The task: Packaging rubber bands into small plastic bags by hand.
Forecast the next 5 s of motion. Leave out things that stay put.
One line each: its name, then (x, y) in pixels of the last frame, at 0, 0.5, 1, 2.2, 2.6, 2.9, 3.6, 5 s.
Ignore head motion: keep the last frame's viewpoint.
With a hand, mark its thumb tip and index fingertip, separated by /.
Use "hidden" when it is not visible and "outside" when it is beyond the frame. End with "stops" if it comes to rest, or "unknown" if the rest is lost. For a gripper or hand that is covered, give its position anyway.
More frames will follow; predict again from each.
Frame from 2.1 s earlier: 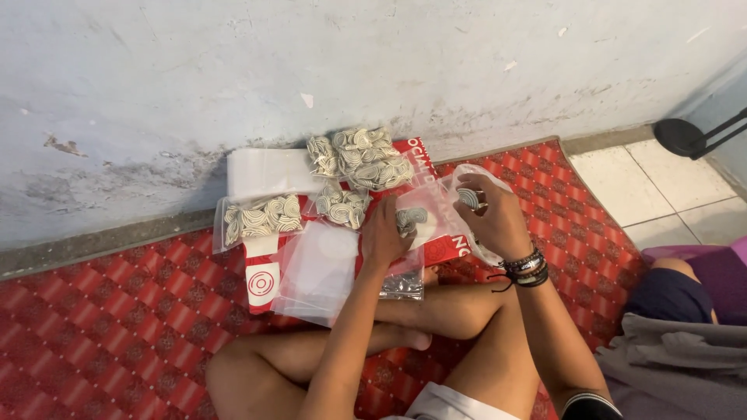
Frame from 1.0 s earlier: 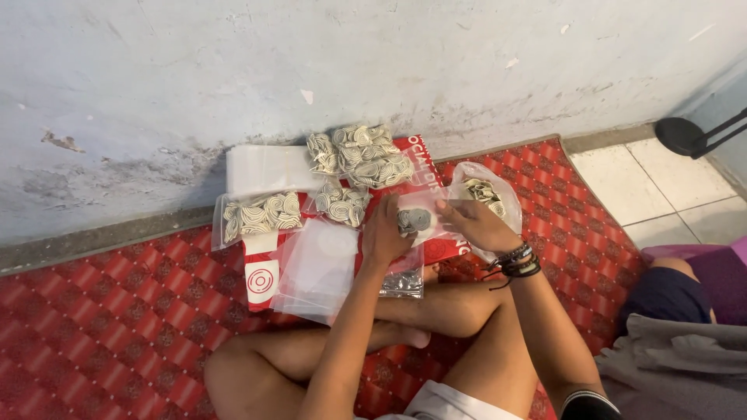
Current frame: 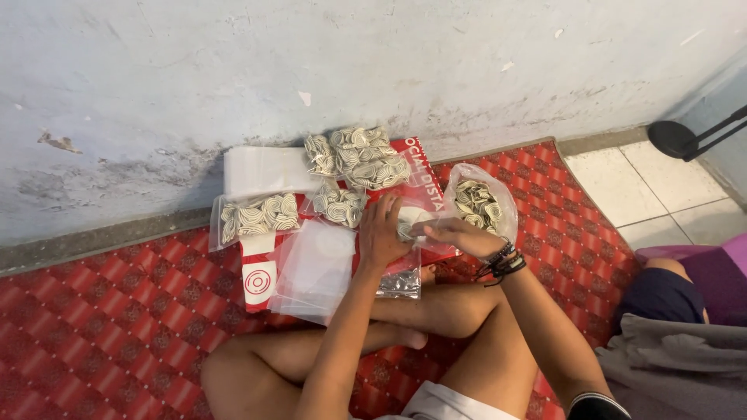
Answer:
small clear zip bag with striped pieces: (420, 219) (418, 219) (415, 219) (416, 217) (414, 218) (417, 212) (423, 208) (416, 202)
left hand: (409, 238)/(401, 198) (408, 237)/(398, 197) (418, 220)/(393, 194) (407, 233)/(393, 194) (411, 228)/(392, 190) (408, 230)/(388, 188) (414, 223)/(393, 189) (411, 222)/(388, 191)
right hand: (420, 227)/(414, 226) (426, 232)/(419, 224) (421, 236)/(414, 225) (414, 234)/(406, 223) (425, 228)/(415, 220) (438, 220)/(434, 230) (474, 221)/(470, 208) (464, 227)/(462, 222)

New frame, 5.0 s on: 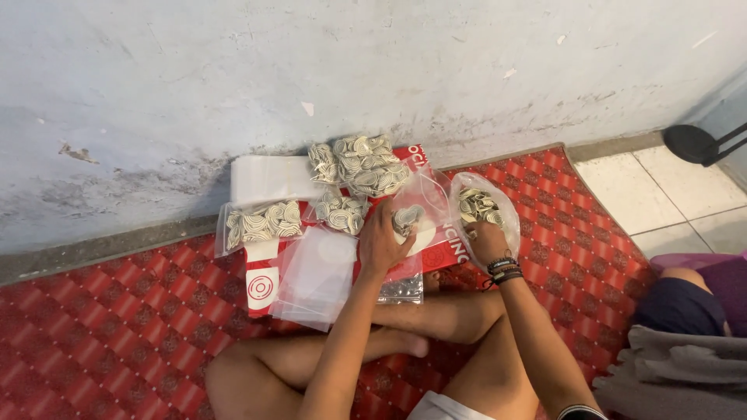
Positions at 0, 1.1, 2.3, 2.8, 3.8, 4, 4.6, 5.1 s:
small stack of striped pieces: hidden (488, 201) (437, 209) (405, 224) hidden hidden hidden hidden
right hand: (468, 236)/(466, 231) (489, 207)/(490, 198) (431, 189)/(434, 213) (420, 206)/(422, 218) (483, 198)/(478, 214) (473, 237)/(463, 225) (469, 242)/(463, 239) (465, 237)/(466, 240)

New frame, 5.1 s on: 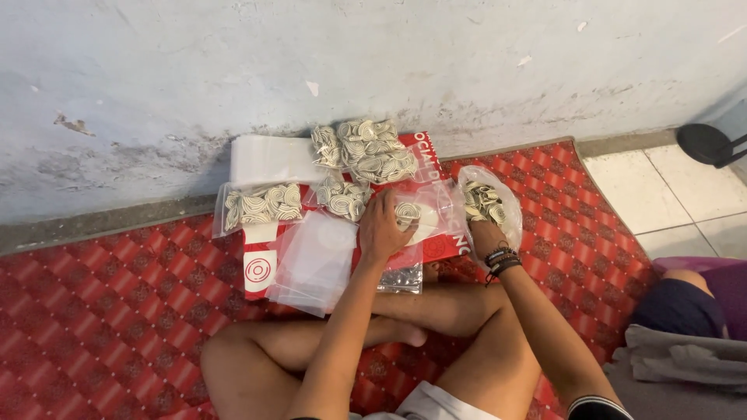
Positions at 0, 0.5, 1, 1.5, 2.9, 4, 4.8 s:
right hand: (471, 230)/(471, 233) (478, 228)/(471, 222) (478, 216)/(477, 226) (478, 230)/(478, 230) (470, 237)/(468, 226) (469, 232)/(469, 218) (465, 230)/(465, 216)

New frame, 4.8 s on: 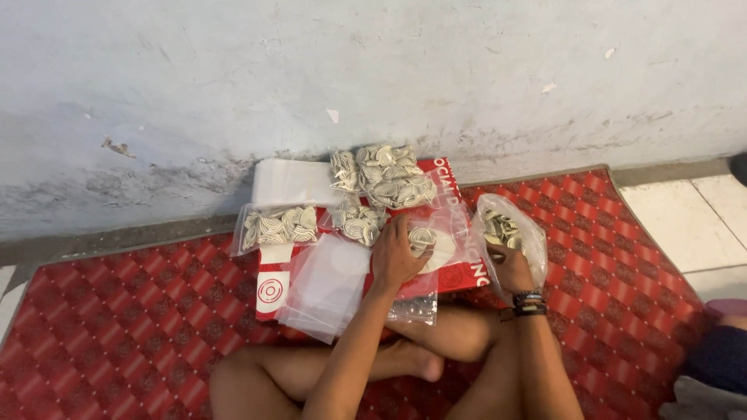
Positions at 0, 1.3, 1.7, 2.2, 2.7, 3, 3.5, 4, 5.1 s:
small stack of striped pieces: hidden (506, 240) (491, 231) (427, 239) hidden hidden hidden hidden hidden
small stack of striped pieces: hidden hidden hidden hidden hidden hidden hidden (501, 248) (490, 220)
right hand: (481, 262)/(483, 247) (496, 234)/(505, 234) (494, 236)/(506, 222) (477, 238)/(468, 226) (513, 232)/(498, 231) (493, 264)/(487, 248) (490, 277)/(489, 258) (495, 242)/(496, 254) (489, 224)/(502, 227)

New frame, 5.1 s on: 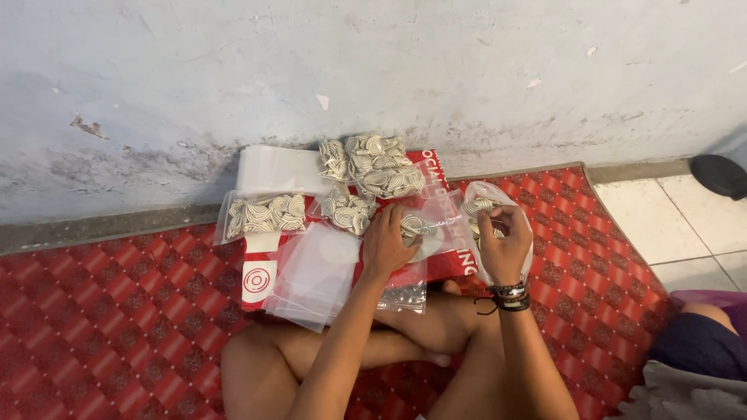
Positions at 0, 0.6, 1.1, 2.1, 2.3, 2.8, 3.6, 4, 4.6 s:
small stack of striped pieces: (483, 208) (415, 226) hidden hidden hidden hidden hidden hidden hidden
right hand: (482, 211)/(495, 214) (468, 211)/(452, 224) (450, 208)/(442, 231) (427, 221)/(427, 227) (434, 216)/(432, 217) (501, 222)/(502, 221) (476, 271)/(479, 251) (476, 269)/(480, 248) (494, 242)/(497, 242)

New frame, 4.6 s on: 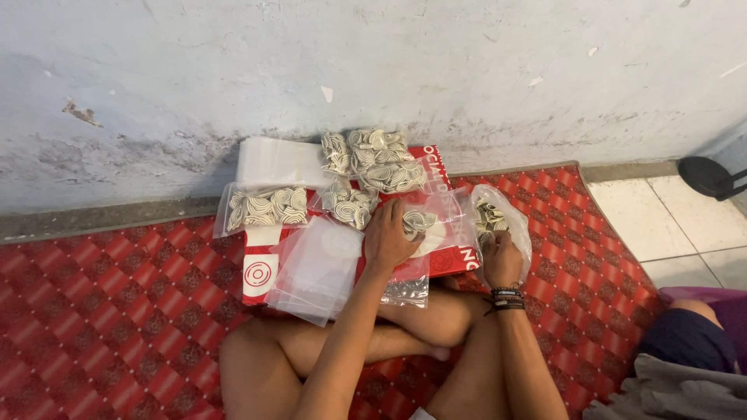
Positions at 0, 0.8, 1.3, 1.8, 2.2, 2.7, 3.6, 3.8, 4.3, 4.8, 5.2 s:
small stack of striped pieces: hidden hidden hidden hidden (494, 245) (506, 244) (485, 209) (468, 215) (431, 223) (424, 226) hidden
right hand: (491, 239)/(494, 238) (497, 246)/(500, 243) (499, 248)/(496, 235) (487, 248)/(486, 239) (494, 246)/(494, 239) (503, 243)/(506, 233) (485, 219)/(492, 216) (477, 228)/(484, 222) (455, 213)/(450, 210) (460, 234)/(443, 233) (454, 235)/(436, 223)

